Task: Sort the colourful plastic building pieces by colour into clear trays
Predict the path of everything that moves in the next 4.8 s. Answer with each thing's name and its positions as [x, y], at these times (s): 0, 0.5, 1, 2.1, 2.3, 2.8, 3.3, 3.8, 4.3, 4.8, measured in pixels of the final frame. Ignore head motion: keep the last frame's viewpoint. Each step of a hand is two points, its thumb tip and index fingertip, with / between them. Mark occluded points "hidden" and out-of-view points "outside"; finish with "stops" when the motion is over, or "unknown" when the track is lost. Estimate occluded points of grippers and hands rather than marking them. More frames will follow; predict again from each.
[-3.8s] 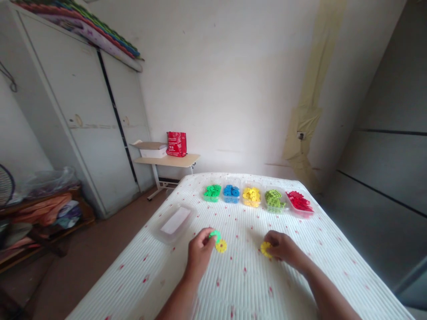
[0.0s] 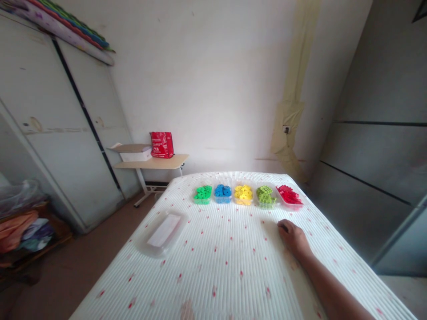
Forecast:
clear tray of dark green pieces: [203, 195] [203, 195] [203, 195] [200, 203] [200, 211] [213, 250] [223, 271] stops
clear lid with white and brown label: [163, 231] [163, 231] [163, 231] [163, 231] [163, 231] [162, 233] [159, 232] [188, 222] [221, 256] [223, 260]
right hand: [281, 229]/[278, 229] [281, 230]/[279, 229] [272, 230]/[267, 228] [205, 210]/[207, 210] [206, 219]/[209, 218] [230, 269]/[226, 265] [241, 284]/[236, 267] [227, 217]/[228, 199] [231, 227]/[228, 217] [228, 233]/[226, 226]

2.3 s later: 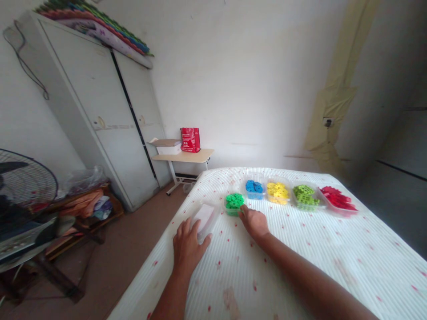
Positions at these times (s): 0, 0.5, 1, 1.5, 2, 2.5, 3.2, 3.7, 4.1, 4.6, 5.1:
clear tray of dark green pieces: [234, 204] [252, 244] [264, 266] [264, 266] [264, 266] [264, 266] [264, 266] [264, 266] [264, 266] [265, 268] [287, 270]
clear lid with white and brown label: [203, 219] [201, 220] [200, 219] [234, 212] [265, 251] [263, 255] [263, 256] [263, 256] [263, 256] [263, 257] [284, 261]
left hand: [205, 234]/[199, 222] [202, 232]/[198, 222] [199, 228]/[195, 218] [210, 228]/[230, 222] [243, 254]/[239, 270] [240, 258]/[236, 244] [242, 230]/[242, 238] [241, 229]/[242, 238] [241, 230]/[243, 239] [234, 241]/[236, 238] [258, 258]/[259, 251]
right hand: [241, 213]/[242, 212] [272, 266]/[266, 261] [291, 284]/[282, 266] [273, 213]/[271, 194] [272, 223]/[266, 213] [267, 229]/[262, 222] [262, 223]/[264, 230] [261, 225]/[263, 229] [263, 222]/[266, 230] [271, 234]/[274, 240] [296, 250]/[303, 253]

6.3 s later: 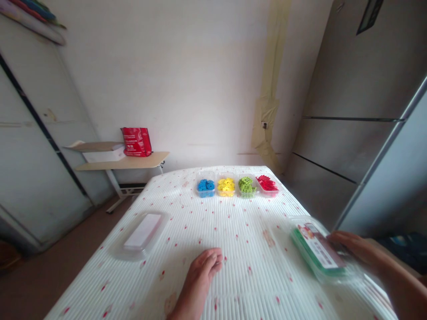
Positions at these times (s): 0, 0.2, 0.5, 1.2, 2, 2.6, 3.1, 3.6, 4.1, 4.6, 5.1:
clear tray of blue pieces: [206, 188] [206, 188] [206, 188] [204, 188] [202, 217] [205, 240] stops
clear lid with red and white label: [143, 231] [143, 231] [143, 231] [143, 231] [143, 231] [140, 228] [165, 216] [202, 228] [206, 230] stops
left hand: [215, 253]/[220, 252] [214, 253]/[220, 251] [174, 240]/[177, 233] [147, 247]/[127, 235] [142, 244]/[128, 236] [135, 242]/[127, 229] [135, 248]/[164, 234] [181, 237]/[182, 231] [187, 234]/[185, 220] [192, 212]/[192, 216] [193, 211]/[191, 218]

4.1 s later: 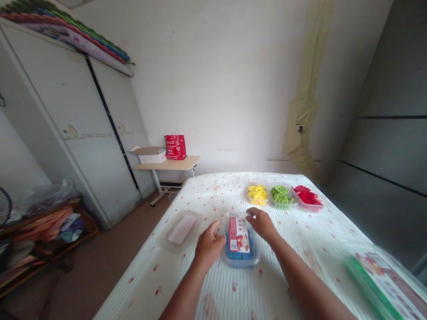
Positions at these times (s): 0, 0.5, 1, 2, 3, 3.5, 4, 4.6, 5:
clear lid with red and white label: [239, 236] [240, 238] [240, 237] [239, 237] [239, 238] [239, 238] [239, 239] [240, 230] [237, 211]
left hand: [221, 237]/[219, 223] [225, 216]/[226, 220] [226, 215]/[225, 221] [226, 214]/[225, 219] [227, 215]/[225, 220] [228, 216]/[225, 220] [226, 215]/[226, 217] [223, 214]/[225, 216] [212, 210]/[218, 210]
right hand: [250, 218]/[246, 214] [248, 217]/[246, 217] [246, 214]/[246, 218] [246, 212]/[246, 217] [245, 214]/[247, 219] [244, 216]/[248, 219] [246, 216]/[245, 216] [250, 209]/[249, 212] [256, 210]/[257, 203]

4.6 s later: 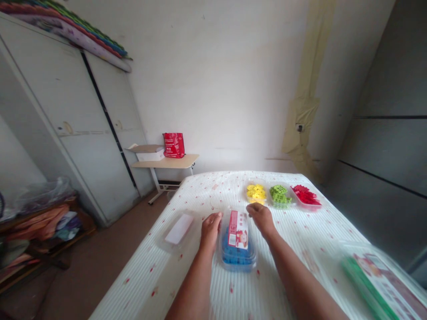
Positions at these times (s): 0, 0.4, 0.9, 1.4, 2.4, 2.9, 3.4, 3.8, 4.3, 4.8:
clear lid with red and white label: [238, 230] [236, 211] [237, 225] [239, 228] [237, 237] [238, 241] stops
left hand: [222, 214]/[223, 216] [210, 210]/[216, 209] [219, 214]/[220, 210] [219, 214]/[219, 211] [223, 223]/[224, 212] [225, 217]/[225, 219] [224, 219]/[219, 225] [223, 220]/[221, 223] [222, 219]/[223, 227] [229, 243]/[226, 230]
right hand: [249, 209]/[248, 212] [255, 210]/[255, 202] [250, 206]/[249, 200] [258, 221]/[254, 222] [246, 213]/[242, 215] [247, 217]/[248, 218] [246, 217]/[250, 219] [246, 218]/[250, 220] [252, 211]/[252, 220] [276, 229]/[274, 236]

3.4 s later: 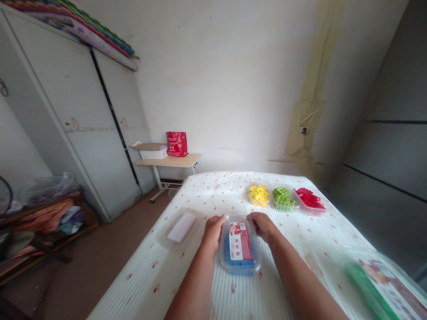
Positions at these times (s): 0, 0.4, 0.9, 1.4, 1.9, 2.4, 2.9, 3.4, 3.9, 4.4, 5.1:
clear tray of blue pieces: [240, 249] [240, 249] [240, 249] [243, 249] [276, 246] [307, 241] [310, 243] stops
clear tray of yellow pieces: [259, 195] [259, 195] [259, 195] [259, 195] [259, 195] [259, 195] [259, 195] [254, 198] [228, 244] [226, 248] [226, 248]
clear lid with red and white label: [240, 242] [240, 242] [240, 243] [242, 241] [275, 238] [307, 234] [310, 236] stops
left hand: [226, 219]/[221, 225] [226, 219]/[223, 223] [224, 219]/[225, 227] [231, 243]/[228, 230] [266, 242]/[260, 229] [298, 234]/[290, 223] [256, 209]/[256, 200] [251, 206]/[250, 203] [214, 269]/[220, 261] [183, 244]/[180, 228] [182, 238]/[177, 229]
right hand: [249, 218]/[252, 220] [249, 218]/[253, 221] [255, 212]/[254, 221] [279, 231]/[276, 238] [332, 267]/[323, 274] [321, 276]/[315, 280] [290, 202]/[283, 200] [258, 200]/[259, 204] [254, 214]/[251, 213] [253, 227]/[248, 228] [252, 229]/[248, 230]

